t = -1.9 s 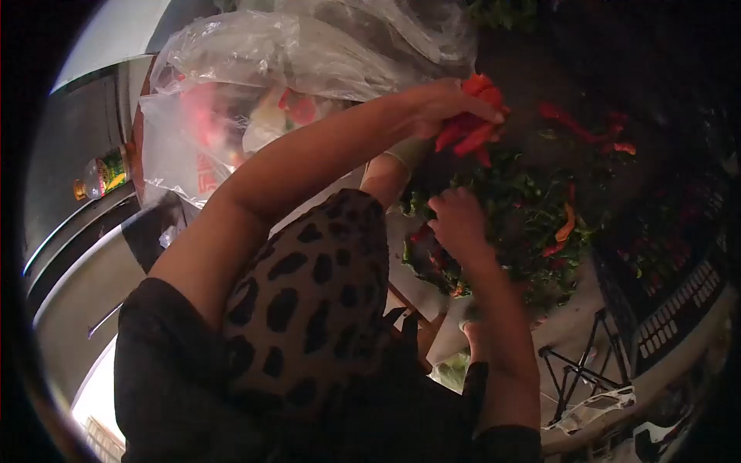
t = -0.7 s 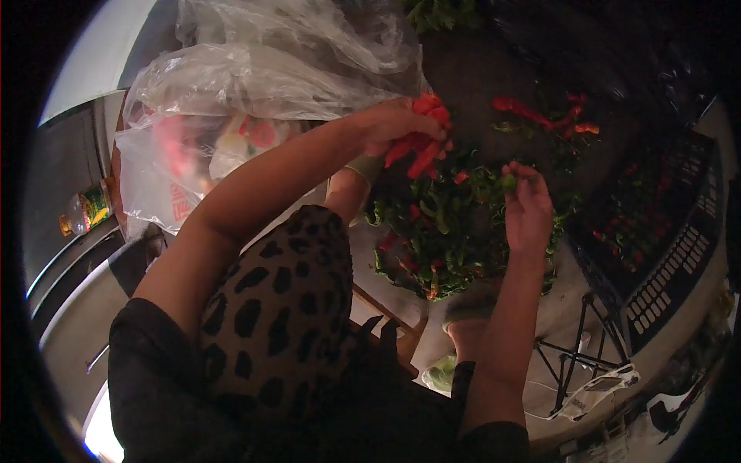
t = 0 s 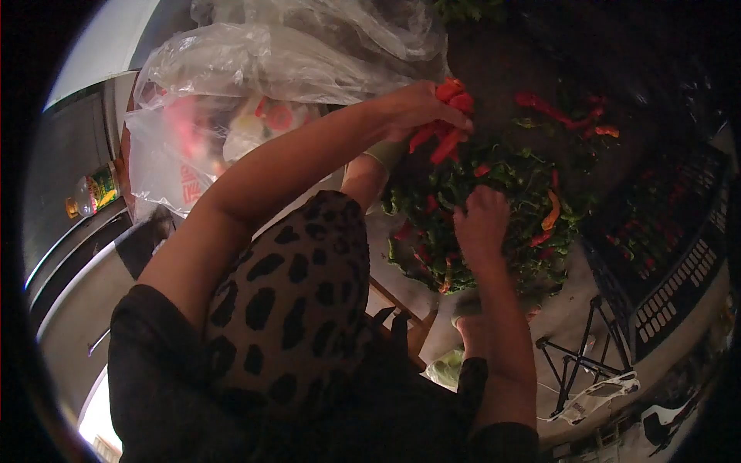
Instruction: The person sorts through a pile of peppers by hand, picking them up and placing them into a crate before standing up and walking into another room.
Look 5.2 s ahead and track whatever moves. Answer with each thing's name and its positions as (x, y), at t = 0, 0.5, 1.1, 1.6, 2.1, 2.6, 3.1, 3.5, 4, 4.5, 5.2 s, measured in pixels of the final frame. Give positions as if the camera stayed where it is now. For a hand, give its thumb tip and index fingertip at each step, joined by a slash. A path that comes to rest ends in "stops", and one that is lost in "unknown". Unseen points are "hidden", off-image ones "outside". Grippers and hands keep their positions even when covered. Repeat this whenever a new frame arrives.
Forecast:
bunch of red peppers: (447, 120) (447, 119) (446, 122) (452, 130) (448, 128) (447, 127) (449, 128) (449, 127) (450, 131) (447, 129) (453, 142)
left hand: (469, 125)/(470, 121) (467, 122)/(470, 117) (467, 124)/(468, 120) (471, 135)/(473, 129) (466, 128)/(470, 125) (466, 130)/(469, 127) (469, 130)/(470, 128) (468, 129)/(469, 126) (468, 132)/(470, 129) (467, 134)/(470, 130) (469, 148)/(475, 141)
right hand: (459, 209)/(471, 200) (517, 190)/(528, 171) (512, 179)/(518, 174) (536, 174)/(542, 158) (499, 177)/(509, 158) (508, 168)/(519, 159) (510, 183)/(519, 171) (486, 202)/(493, 184) (473, 201)/(487, 195) (523, 187)/(524, 184) (538, 177)/(544, 178)

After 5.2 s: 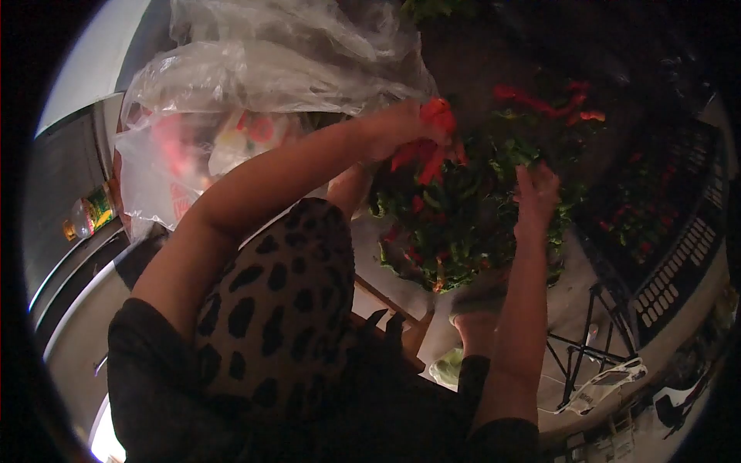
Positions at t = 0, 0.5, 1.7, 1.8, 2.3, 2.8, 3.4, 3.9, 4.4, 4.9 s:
bunch of red peppers: (430, 139) (424, 130) (420, 120) (419, 121) (423, 140) (418, 127) stops
left hand: (445, 143)/(452, 137) (442, 132)/(444, 127) (439, 118)/(440, 115) (436, 120)/(438, 116) (441, 146)/(444, 142) (436, 127)/(437, 124) (432, 126)/(434, 121) (438, 129)/(439, 125) stops
right hand: (522, 167)/(529, 168) (451, 194)/(461, 181) (441, 193)/(435, 179) (443, 189)/(440, 173) (462, 182)/(470, 154) (468, 191)/(472, 171) (453, 178)/(463, 169) (499, 175)/(493, 164) (495, 179)/(499, 171) (435, 208)/(441, 198)

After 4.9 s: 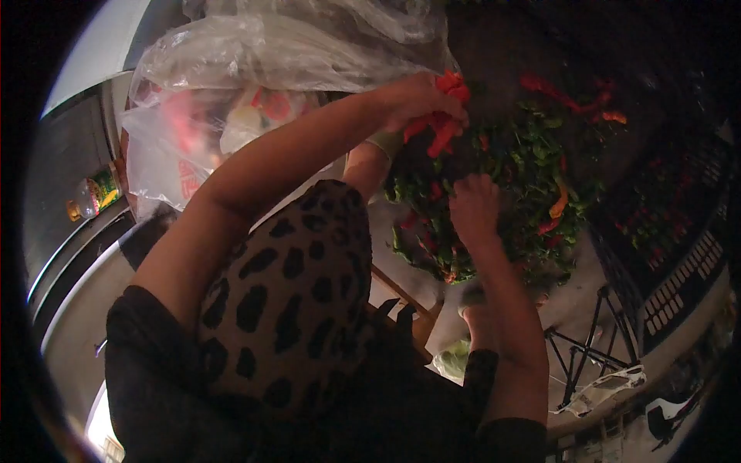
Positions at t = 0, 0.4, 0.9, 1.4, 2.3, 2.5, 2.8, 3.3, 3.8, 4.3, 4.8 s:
bunch of red peppers: (443, 113) (444, 117) (443, 121) (450, 125) (472, 148) (481, 156) (515, 190) (703, 308) (672, 282) stops
left hand: (463, 116)/(466, 113) (463, 120)/(465, 116) (465, 128)/(466, 121) (476, 128)/(476, 119) (484, 168)/(479, 154) (496, 174)/(490, 162) (548, 206)/(540, 199) unknown
right hand: (454, 197)/(461, 187) (534, 178)/(535, 179) (546, 178)/(549, 178) (555, 178)/(551, 166) (500, 175)/(513, 170) (513, 182)/(524, 181) (570, 216)/(575, 217) (517, 262)/(518, 254) (506, 270)/(509, 258) (454, 284)/(454, 269) (532, 271)/(538, 264)

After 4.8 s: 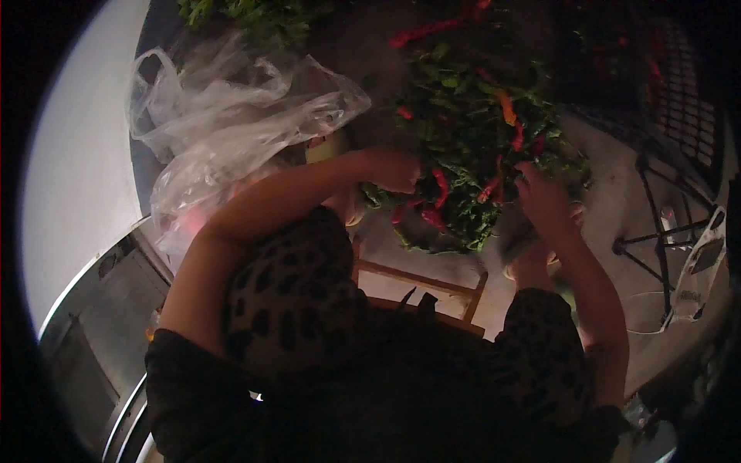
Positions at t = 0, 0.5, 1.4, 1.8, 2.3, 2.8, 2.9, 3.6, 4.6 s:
slender yellow-orange pepper: (490, 189) (490, 187) (497, 152) (496, 157) (488, 159) (437, 88) stops
left hand: (409, 192)/(400, 185) (415, 177)/(408, 170) (478, 160)/(476, 160) (483, 158)/(483, 171) (483, 161)/(483, 175) (455, 127)/(456, 128) (455, 139)/(458, 133) (477, 150)/(473, 154) (446, 107)/(454, 106)
right hand: (517, 185)/(518, 175) (499, 203)/(509, 199) (513, 165)/(518, 152) (509, 155)/(504, 153) (509, 150)/(505, 140) (495, 180)/(498, 178) (494, 175)/(498, 174) (500, 152)/(502, 148) (476, 208)/(467, 198)

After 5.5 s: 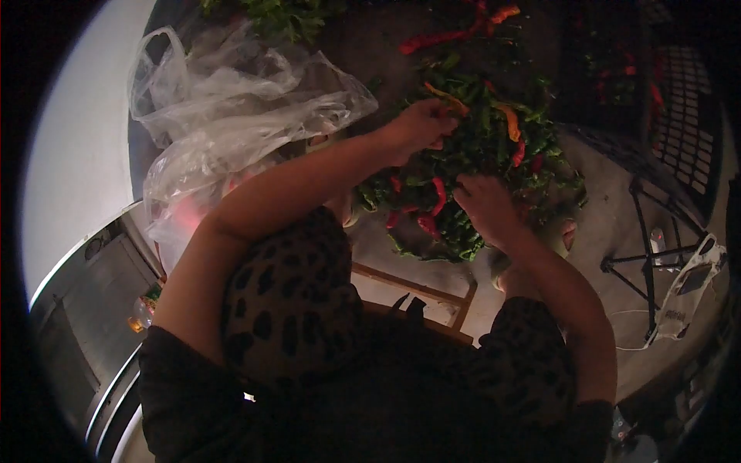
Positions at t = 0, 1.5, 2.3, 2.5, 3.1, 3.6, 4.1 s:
dark green pepper: hidden (477, 142) (480, 135) (462, 133) (481, 154) (495, 121) hidden
left hand: (457, 121)/(456, 121) (466, 123)/(476, 126) (466, 119)/(469, 120) (463, 117)/(469, 118) (485, 159)/(479, 158) (508, 103)/(509, 102) unknown
right hand: (467, 208)/(460, 192) (502, 152)/(497, 139) (508, 152)/(509, 131) (523, 169)/(523, 149) (486, 176)/(502, 177) (510, 191)/(510, 186) unknown

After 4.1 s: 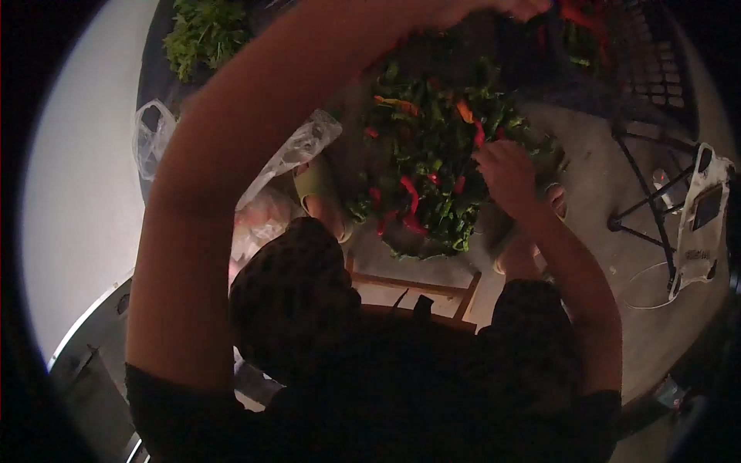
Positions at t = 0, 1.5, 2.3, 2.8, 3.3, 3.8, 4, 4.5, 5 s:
wrinkled red pepper: hidden hidden hidden hidden (477, 151) (456, 137) (452, 136) (454, 136) (470, 101)
short green pepper: hidden hidden (435, 149) (417, 131) (415, 126) (429, 137) (424, 133) (423, 133) (401, 118)

